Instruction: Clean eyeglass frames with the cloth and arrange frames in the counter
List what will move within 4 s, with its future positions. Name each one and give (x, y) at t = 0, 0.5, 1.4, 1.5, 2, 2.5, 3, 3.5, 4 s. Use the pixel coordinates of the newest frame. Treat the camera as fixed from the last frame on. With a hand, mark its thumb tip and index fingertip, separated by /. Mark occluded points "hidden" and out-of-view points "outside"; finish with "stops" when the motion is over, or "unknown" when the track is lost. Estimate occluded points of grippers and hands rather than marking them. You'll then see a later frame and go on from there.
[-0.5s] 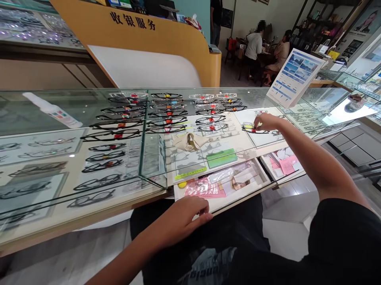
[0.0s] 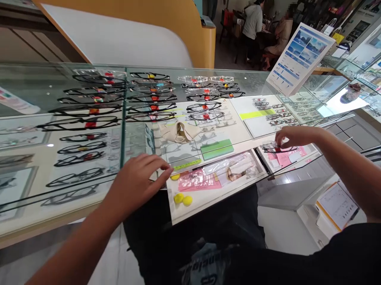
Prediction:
thin-rimmed eyeglasses with red tag: (278, 149) (268, 140) (262, 132) stops
left hand: (170, 169)/(166, 172) (168, 152)/(161, 161) (171, 148)/(162, 160) stops
right hand: (278, 149)/(278, 149) (269, 141)/(267, 141) (262, 131)/(261, 132) (262, 131)/(261, 132) (261, 131)/(261, 132) (262, 131)/(261, 131) (263, 128)/(262, 128) (262, 123)/(256, 118) (261, 125)/(254, 121)

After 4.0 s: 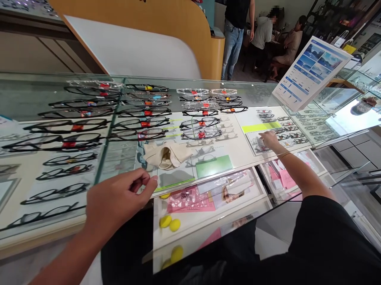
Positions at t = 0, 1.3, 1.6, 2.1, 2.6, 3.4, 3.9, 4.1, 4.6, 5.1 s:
black eyeglasses: (233, 109) (233, 109) (230, 108) (239, 110) (289, 173) (261, 139) (258, 139) (257, 136) stops
left hand: (152, 175)/(141, 189) (151, 175)/(144, 186) (153, 173)/(148, 183) (145, 175)/(148, 178) (144, 180)/(144, 180) (142, 173)/(138, 183) (142, 174)/(138, 183) (142, 174)/(139, 182) (143, 173)/(140, 182) (142, 170)/(147, 172)
right hand: (264, 139)/(258, 134) (242, 151)/(238, 149) (235, 117)/(235, 114) (246, 117)/(240, 112) (298, 174)/(288, 175) (260, 141)/(257, 134) (258, 139)/(256, 138) (257, 138)/(255, 137) (244, 176)/(243, 170) (234, 114)/(233, 112)

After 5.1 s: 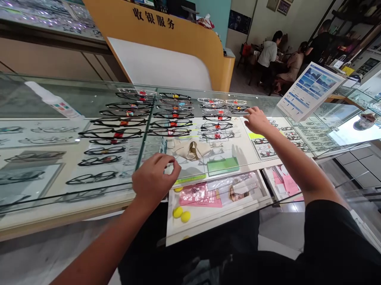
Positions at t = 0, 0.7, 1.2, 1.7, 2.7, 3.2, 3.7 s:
dark thin-framed eyeglasses: (239, 112) (269, 113) (310, 163) (281, 151) (255, 129) stops
right hand: (244, 121)/(242, 120) (269, 123)/(265, 116) (307, 166)/(305, 169) (278, 158)/(275, 153) (255, 132)/(255, 132) (254, 131)/(251, 134) (252, 135)/(250, 137)

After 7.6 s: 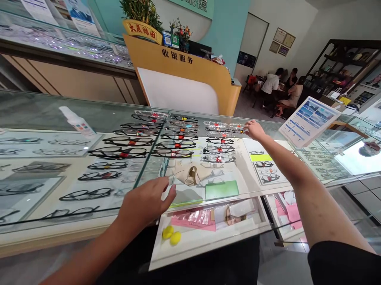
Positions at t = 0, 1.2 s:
bunch of clear and dark eyeglasses with orange and yellow tags: (239, 128) (271, 151)
right hand: (244, 132)/(243, 130) (267, 155)/(268, 152)

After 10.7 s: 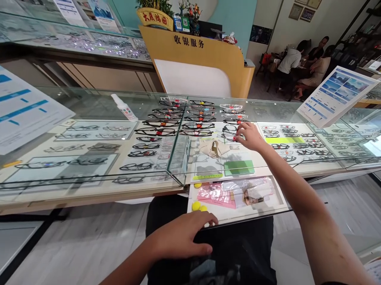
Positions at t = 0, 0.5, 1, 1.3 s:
bunch of black and clear eyeglasses with red tags: (235, 131) (261, 144) (265, 145) (266, 143)
white drawer with yellow lens cases and pink bag: (235, 196) (233, 201) (234, 205) (234, 205)
left hand: (208, 250)/(216, 226) (211, 257)/(215, 230) (206, 203)/(205, 192) (189, 149)/(184, 149)
right hand: (235, 136)/(234, 138) (259, 147)/(261, 149) (266, 149)/(264, 147) (267, 146)/(265, 146)

